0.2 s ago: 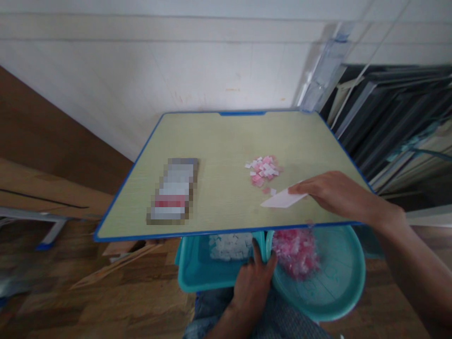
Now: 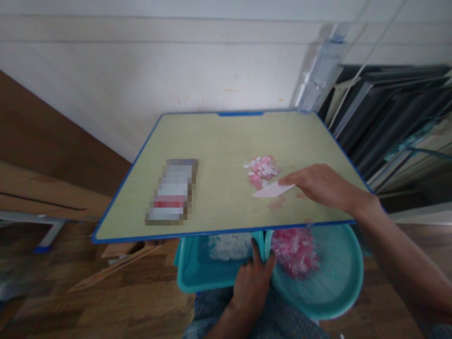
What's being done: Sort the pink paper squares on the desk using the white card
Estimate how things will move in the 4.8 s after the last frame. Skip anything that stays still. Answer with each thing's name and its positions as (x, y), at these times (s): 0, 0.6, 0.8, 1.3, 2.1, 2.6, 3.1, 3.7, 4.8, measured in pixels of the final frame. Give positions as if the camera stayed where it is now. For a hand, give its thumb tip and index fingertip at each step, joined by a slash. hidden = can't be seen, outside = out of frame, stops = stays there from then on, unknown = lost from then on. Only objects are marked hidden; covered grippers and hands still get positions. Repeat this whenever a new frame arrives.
white card: (275, 189) (283, 207) (305, 208) (317, 170) (313, 204) (315, 216) (307, 201) (299, 185) (318, 202)
right hand: (302, 185)/(282, 184) (300, 207)/(284, 207) (321, 206)/(304, 209) (326, 167)/(323, 168) (316, 201)/(305, 202) (330, 219)/(327, 224) unknown

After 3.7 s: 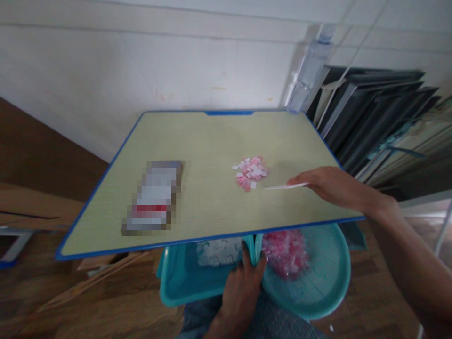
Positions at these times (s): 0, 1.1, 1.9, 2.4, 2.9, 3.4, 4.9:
white card: (288, 186) (307, 203) (272, 182) (279, 188) (279, 189) (291, 196) (244, 209)
white paper square: (254, 185) (254, 185) (253, 185) (258, 194) (258, 194) (271, 203) (224, 225)
right hand: (305, 186)/(288, 188) (305, 206)/(302, 202) (287, 182)/(281, 182) (293, 189)/(292, 192) (291, 191)/(286, 190) (306, 193)/(300, 192) (258, 207)/(252, 205)

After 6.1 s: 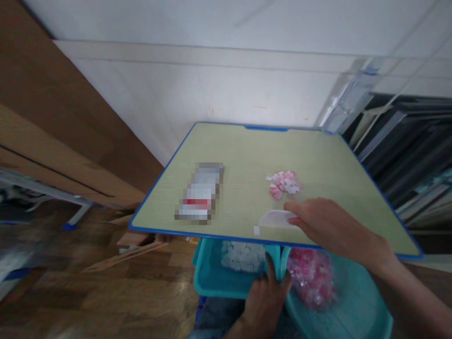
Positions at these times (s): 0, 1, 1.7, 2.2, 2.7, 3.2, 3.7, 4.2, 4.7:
white card: (280, 219) (280, 220) (281, 218) (274, 227) (274, 222) (268, 228) (273, 230) (289, 222) (302, 213)
white paper square: (256, 230) (253, 230) (254, 228) (248, 232) (247, 234) (246, 239) hidden hidden hidden
right hand: (295, 220)/(294, 221) (298, 220)/(295, 223) (298, 222)/(294, 222) (291, 231)/(289, 233) (290, 226)/(289, 228) (282, 232)/(281, 235) (291, 234)/(292, 238) (301, 229)/(301, 228) unknown

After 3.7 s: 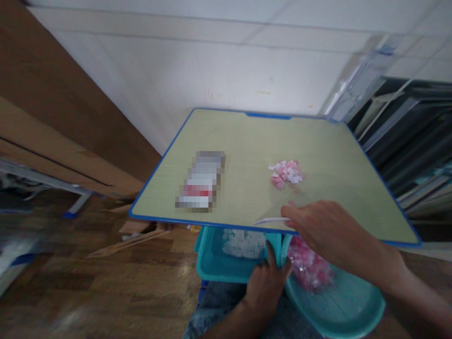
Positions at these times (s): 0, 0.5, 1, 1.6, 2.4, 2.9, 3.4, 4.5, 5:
white card: (275, 220) (292, 212) (304, 204) (318, 195) (334, 222) (310, 192) (318, 201) (329, 215) (329, 215)
pink paper square: hidden (292, 203) (292, 203) (292, 203) (292, 203) (292, 203) (292, 203) (292, 203) (322, 228)
left hand: (282, 271)/(290, 257) (282, 272)/(289, 258) (280, 271)/(289, 259) (280, 269)/(288, 258) (269, 267)/(278, 256) (266, 265)/(277, 255) (260, 279)/(277, 260) (275, 301)/(277, 264) (276, 297)/(279, 265)
right hand: (294, 224)/(295, 228) (304, 220)/(303, 218) unknown

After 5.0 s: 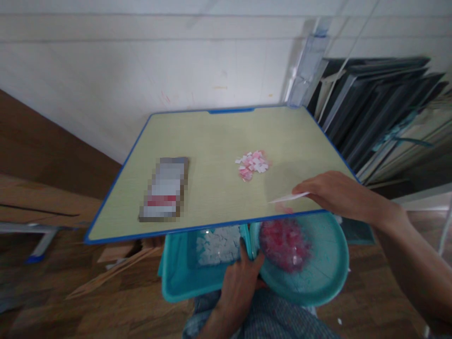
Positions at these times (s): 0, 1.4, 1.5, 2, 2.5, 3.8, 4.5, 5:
white card: (291, 197) (298, 204) (299, 205) (294, 192) (268, 167) (260, 201) (263, 179) (263, 192)
white paper square: hidden hidden hidden hidden (267, 186) (244, 211) (217, 217) (217, 217)
right hand: (304, 195)/(296, 201) (303, 202)/(309, 205) (303, 204)/(310, 206) (298, 189)/(303, 190) (274, 167)/(280, 165) (266, 202)/(272, 201) (272, 176)/(272, 180) (274, 184)/(272, 190)

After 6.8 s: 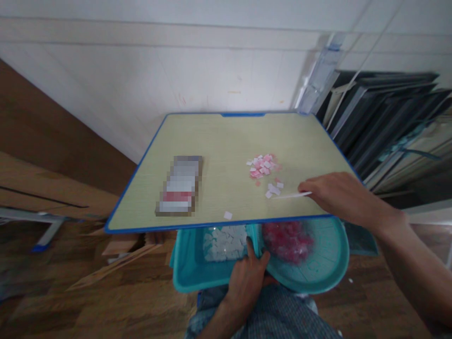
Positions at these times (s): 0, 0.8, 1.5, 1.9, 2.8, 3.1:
white card: (294, 196) (276, 212) (256, 197) (237, 208) (300, 173) (278, 176)
white paper square: (228, 216) (228, 216) (228, 216) (221, 224) hidden hidden
white paper square: (268, 195) (256, 214) (228, 220) (225, 225) hidden hidden
right hand: (313, 194)/(306, 199) (292, 209)/(289, 213) (253, 195)/(245, 184) (245, 206)/(239, 200) (308, 173)/(300, 161) (290, 178)/(276, 165)

